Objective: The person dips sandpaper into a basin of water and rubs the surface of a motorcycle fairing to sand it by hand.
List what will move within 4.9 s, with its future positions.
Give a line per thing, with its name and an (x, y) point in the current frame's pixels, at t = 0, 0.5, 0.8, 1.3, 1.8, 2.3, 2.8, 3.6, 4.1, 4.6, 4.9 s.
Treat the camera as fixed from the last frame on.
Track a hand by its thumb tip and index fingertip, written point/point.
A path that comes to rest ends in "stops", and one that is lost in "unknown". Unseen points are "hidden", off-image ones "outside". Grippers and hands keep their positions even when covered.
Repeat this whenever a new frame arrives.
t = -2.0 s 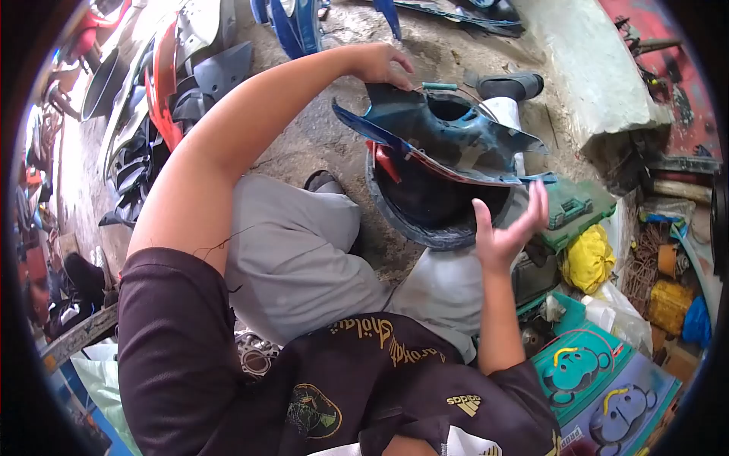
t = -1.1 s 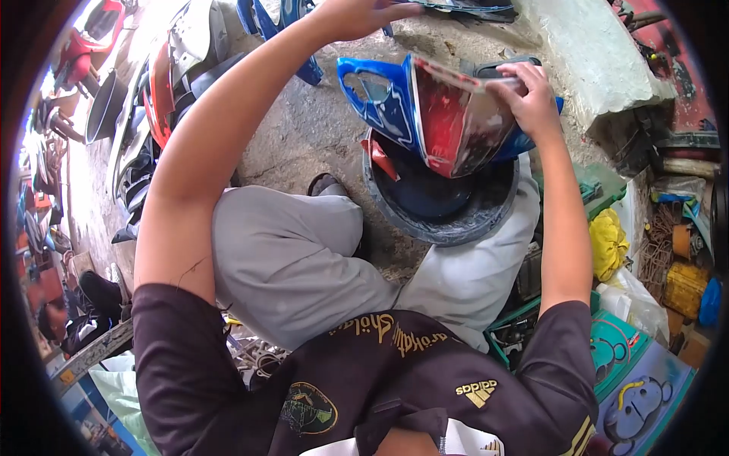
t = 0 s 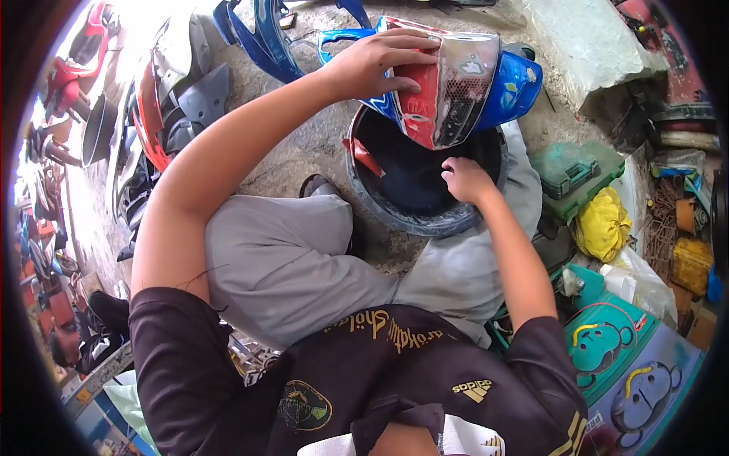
left hand: (414, 85)/(438, 59) (414, 81)/(430, 56) (412, 85)/(425, 59) (417, 89)/(426, 47) (419, 112)/(430, 47) (411, 115)/(431, 75) (414, 120)/(431, 60) (413, 136)/(431, 67) (408, 140)/(436, 67) (411, 145)/(441, 77) (409, 145)/(441, 77)
right hand: (444, 173)/(445, 166) (431, 165)/(433, 161) (421, 180)/(425, 200) (447, 29)/(440, 43) (439, 190)/(444, 189) (412, 189)/(415, 199) (437, 26)/(436, 49) (411, 181)/(417, 185) (448, 90)/(440, 113) (448, 185)/(449, 177) (421, 147)/(426, 140)

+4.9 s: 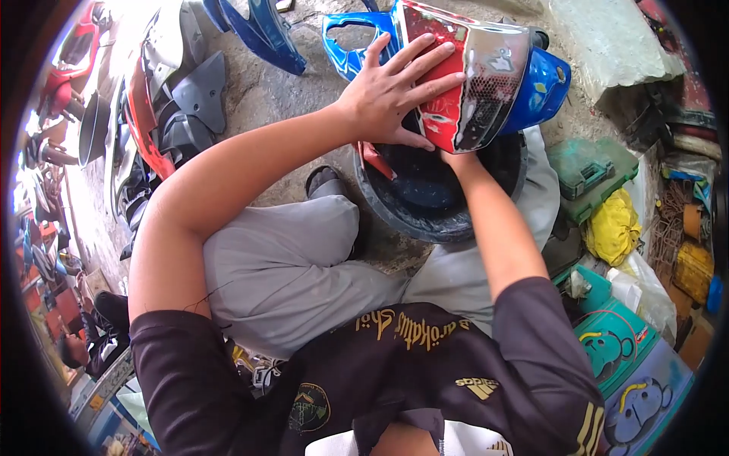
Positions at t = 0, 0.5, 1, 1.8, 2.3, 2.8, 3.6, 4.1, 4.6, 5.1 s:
left hand: (424, 149)/(465, 76) (425, 148)/(465, 74) (439, 126)/(449, 48) (443, 114)/(450, 44) (440, 108)/(456, 51) (444, 123)/(446, 39) (443, 119)/(441, 38) (440, 129)/(445, 46) unknown
right hand: (433, 140)/(438, 132) (433, 160)/(435, 178) (503, 49)/(483, 48) (415, 180)/(416, 191) (477, 110)/(458, 132) (448, 193)/(450, 198) (423, 175)/(422, 194) (486, 51)/(464, 69) (442, 189)/(448, 196) (414, 183)/(413, 194)

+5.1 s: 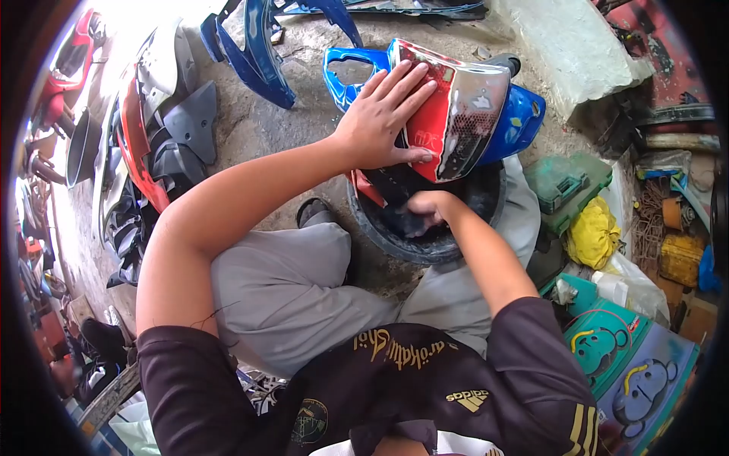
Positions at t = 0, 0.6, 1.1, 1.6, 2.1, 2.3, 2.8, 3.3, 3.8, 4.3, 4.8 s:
small grey-blue sandpaper piece: hidden hidden hidden hidden hidden (433, 221) (448, 145) (472, 113) (494, 83) (500, 85) (477, 135)
left hand: (428, 158)/(434, 80) (424, 163)/(432, 83) (426, 163)/(432, 84) (423, 159)/(442, 94) (421, 157)/(444, 93) (419, 156)/(434, 75) (415, 155)/(429, 73) (420, 153)/(429, 68) (421, 149)/(431, 66) (415, 136)/(433, 70) (413, 143)/(430, 70)
right hand: (401, 211)/(400, 221) (459, 93)/(445, 111) (442, 216)/(442, 225) (406, 199)/(407, 190) (426, 225)/(418, 221) (437, 217)/(423, 204) (423, 184)/(432, 145) (439, 119)/(449, 82) (464, 110)/(476, 80) (477, 110)/(492, 83) (457, 167)/(463, 134)

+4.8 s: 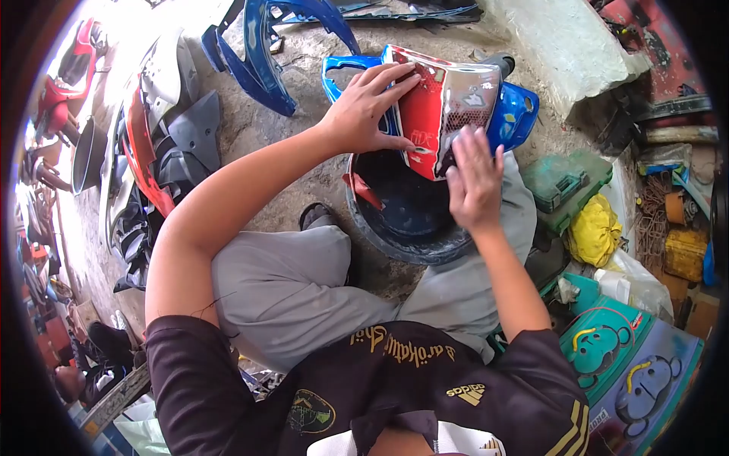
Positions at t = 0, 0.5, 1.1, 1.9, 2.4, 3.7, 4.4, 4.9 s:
blue, red and silver motorcycle fairing: (437, 109) (438, 115) (440, 110) (441, 98) (440, 94) (439, 100) stops
small grey-blue sandpaper piece: (468, 137) (461, 129) (452, 120) (468, 152) (458, 150) (458, 130) (455, 127) (485, 67)
left hand: (407, 147)/(420, 76) (410, 159)/(421, 88) (412, 154)/(420, 82) (435, 127)/(425, 63) (433, 123)/(449, 89) (432, 135)/(433, 66) (428, 138)/(435, 67) (428, 143)/(436, 73)
right hand: (450, 168)/(454, 136) (460, 113)/(465, 88) (437, 162)/(438, 133) (450, 177)/(461, 151) (443, 175)/(454, 149) (445, 178)/(449, 136) (442, 167)/(451, 132) (458, 79)/(477, 64)

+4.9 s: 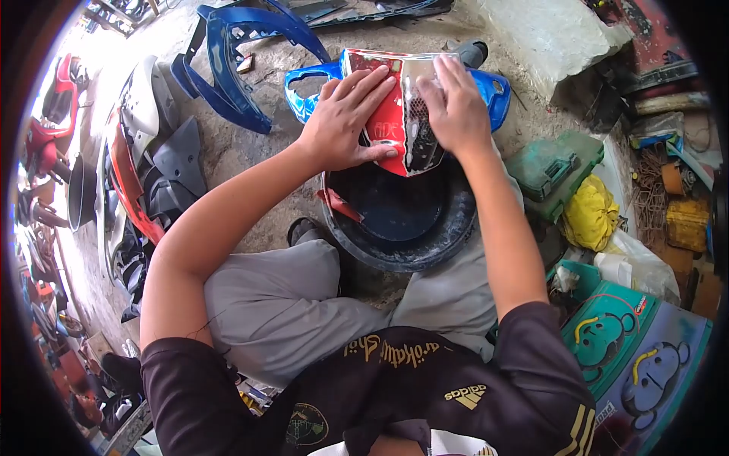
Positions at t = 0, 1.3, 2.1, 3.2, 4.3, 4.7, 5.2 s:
blue, red and silver motorcycle fairing: (402, 109) (402, 122) (402, 123) (404, 141) (403, 124) (405, 125) (405, 115)
small grey-blue sandpaper piece: (447, 62) (456, 85) (455, 108) (495, 243) hidden hidden hidden
left hand: (394, 152)/(393, 76) (382, 174)/(395, 100) (383, 173)/(395, 103) (350, 184)/(389, 132) (356, 164)/(388, 113) (356, 160)/(390, 109) (356, 144)/(392, 95)
right hand: (418, 80)/(438, 59) (433, 117)/(452, 86) (421, 137)/(448, 100) (507, 247)/(501, 212) (346, 222)/(352, 201) (338, 209)/(348, 205) (345, 204)/(355, 206)

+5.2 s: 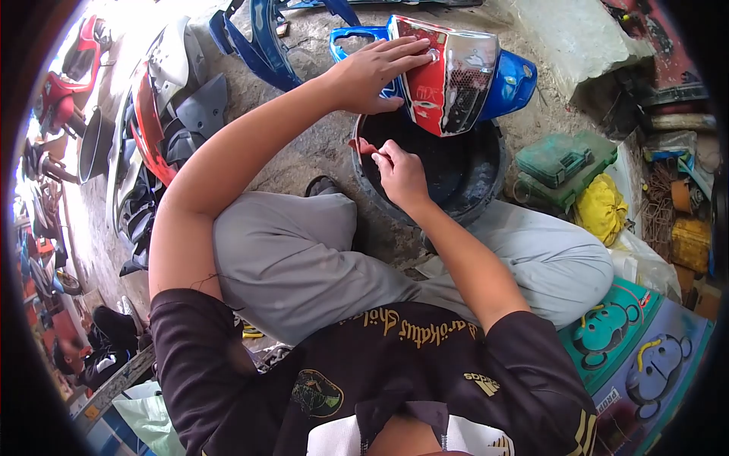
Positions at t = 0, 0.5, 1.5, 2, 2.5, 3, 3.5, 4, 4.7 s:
blue, red and silver motorcycle fairing: (442, 74) (439, 67) (441, 86) (443, 71) (442, 77) (440, 88) stops
small red plastic scraper piece: (367, 147) (369, 154) (508, 71) (508, 43) (464, 61) hidden hidden hidden hidden
left hand: (394, 96)/(433, 54) (394, 85)/(430, 45) (411, 112)/(440, 50) (435, 97)/(433, 39) (432, 117)/(436, 59) (436, 124)/(438, 75) stops
right hand: (375, 154)/(383, 157) (377, 165)/(386, 170) (511, 87)/(502, 77) (509, 52)/(511, 42) (473, 77)/(466, 56) (474, 80)/(463, 59) (471, 82)/(460, 65) (469, 83)/(455, 65) (474, 77)/(458, 61)

